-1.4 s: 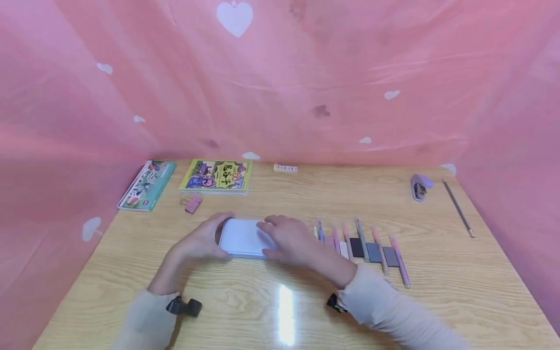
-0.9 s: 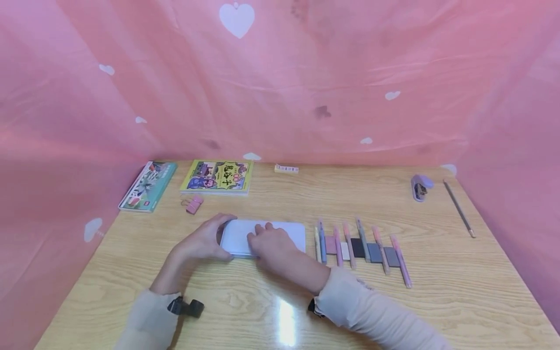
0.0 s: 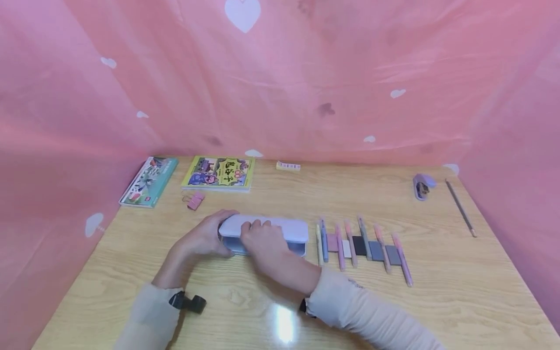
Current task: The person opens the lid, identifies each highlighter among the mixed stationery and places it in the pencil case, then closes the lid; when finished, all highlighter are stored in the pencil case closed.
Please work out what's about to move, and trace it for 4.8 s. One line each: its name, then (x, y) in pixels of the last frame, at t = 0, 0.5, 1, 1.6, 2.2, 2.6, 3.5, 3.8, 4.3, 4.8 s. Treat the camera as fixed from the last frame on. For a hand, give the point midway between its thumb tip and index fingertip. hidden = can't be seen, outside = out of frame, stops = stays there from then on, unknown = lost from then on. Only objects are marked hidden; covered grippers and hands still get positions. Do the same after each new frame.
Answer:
pale lavender pencil case: (263, 235) (264, 230) (266, 223) stops
yellow highlighter: (319, 245) (319, 245) (319, 245) (319, 245) (319, 245) (319, 249) (316, 206) (275, 201) (244, 218) (239, 231)
left hand: (246, 235) (243, 227) (241, 223) stops
right hand: (263, 235) (275, 204) (277, 185) (279, 182) (328, 210) (328, 233) (322, 206) (285, 204) (252, 218) (251, 231)

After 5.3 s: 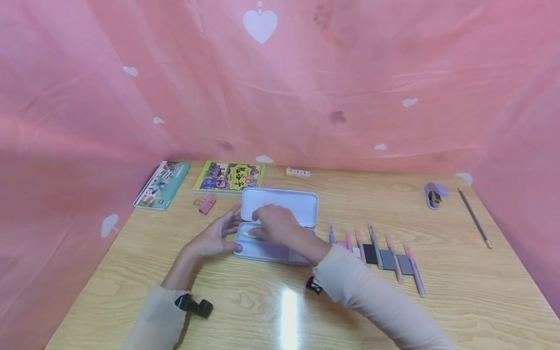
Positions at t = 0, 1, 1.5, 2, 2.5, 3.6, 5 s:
blue highlighter: (332, 236) (332, 236) (338, 253) (345, 221) (281, 210) (251, 233) (263, 234)
right hand: (261, 227) (341, 234) (339, 232) (335, 206) (284, 212) (264, 236) (361, 236)

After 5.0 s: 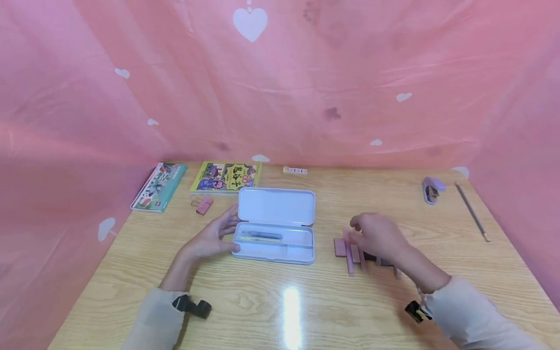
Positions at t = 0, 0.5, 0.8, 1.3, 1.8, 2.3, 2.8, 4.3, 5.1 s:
pink highlighter: (348, 253) (346, 252) (345, 248) (350, 220) (281, 213) (251, 224) hidden (249, 231) (249, 231)
peach highlighter: (362, 259) (362, 259) (362, 259) (362, 259) (362, 259) (362, 259) (362, 259) (362, 259) (356, 226)
right hand: (359, 233) (355, 242) (355, 240) (350, 212) (292, 214) (264, 229) (262, 233) (365, 225) (361, 225)

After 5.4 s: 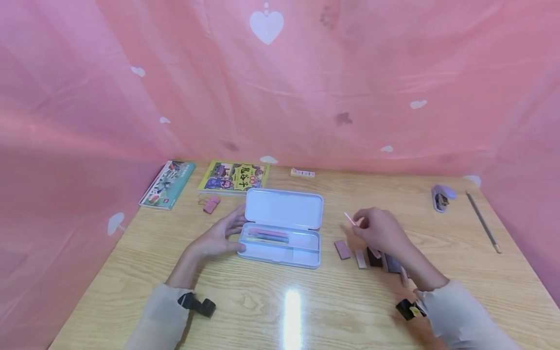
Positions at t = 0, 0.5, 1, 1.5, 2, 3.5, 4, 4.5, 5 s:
peach highlighter: (356, 224) (290, 223) (262, 227) (259, 227) (269, 230) stops
gray-green highlighter: (379, 246) (379, 246) (379, 246) (379, 246) (379, 246) (380, 247) (368, 218) (303, 216) (286, 231)
right hand: (362, 225) (297, 222) (269, 226) (267, 228) (273, 220) (383, 236) (372, 218) (310, 217) (291, 231)

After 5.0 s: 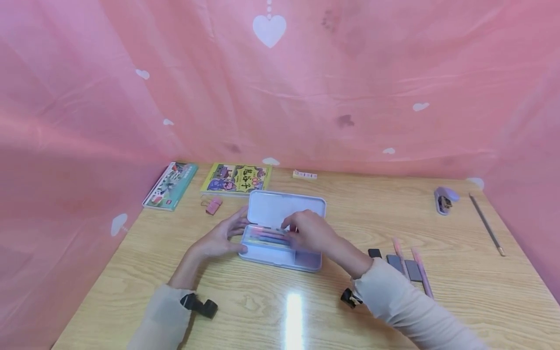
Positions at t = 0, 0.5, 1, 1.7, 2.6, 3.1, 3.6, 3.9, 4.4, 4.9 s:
gray-green highlighter: (288, 232) (282, 242) (292, 246) stops
peach highlighter: (402, 260) (402, 260) (402, 260) (402, 260) (398, 241) (331, 222) (291, 229) (286, 236) (285, 239) (295, 241)
right hand: (293, 233) (294, 242) (314, 226) (408, 238) (396, 234) (335, 221) (293, 227) (291, 235) (293, 237) (333, 219)

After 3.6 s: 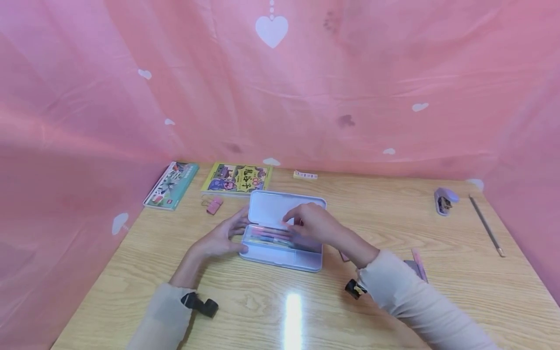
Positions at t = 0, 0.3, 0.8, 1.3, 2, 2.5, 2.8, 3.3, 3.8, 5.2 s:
peach highlighter: (292, 228) (287, 235) (285, 239) (296, 241) stops
pink-purple highlighter: (419, 264) (419, 264) (419, 264) (419, 264) (419, 264) (427, 274) (430, 270) (400, 233) (320, 225) (299, 238)
right hand: (293, 227) (292, 235) (294, 237) (334, 219) (429, 256) (428, 262) (430, 261) (399, 233) (322, 224) (310, 217)

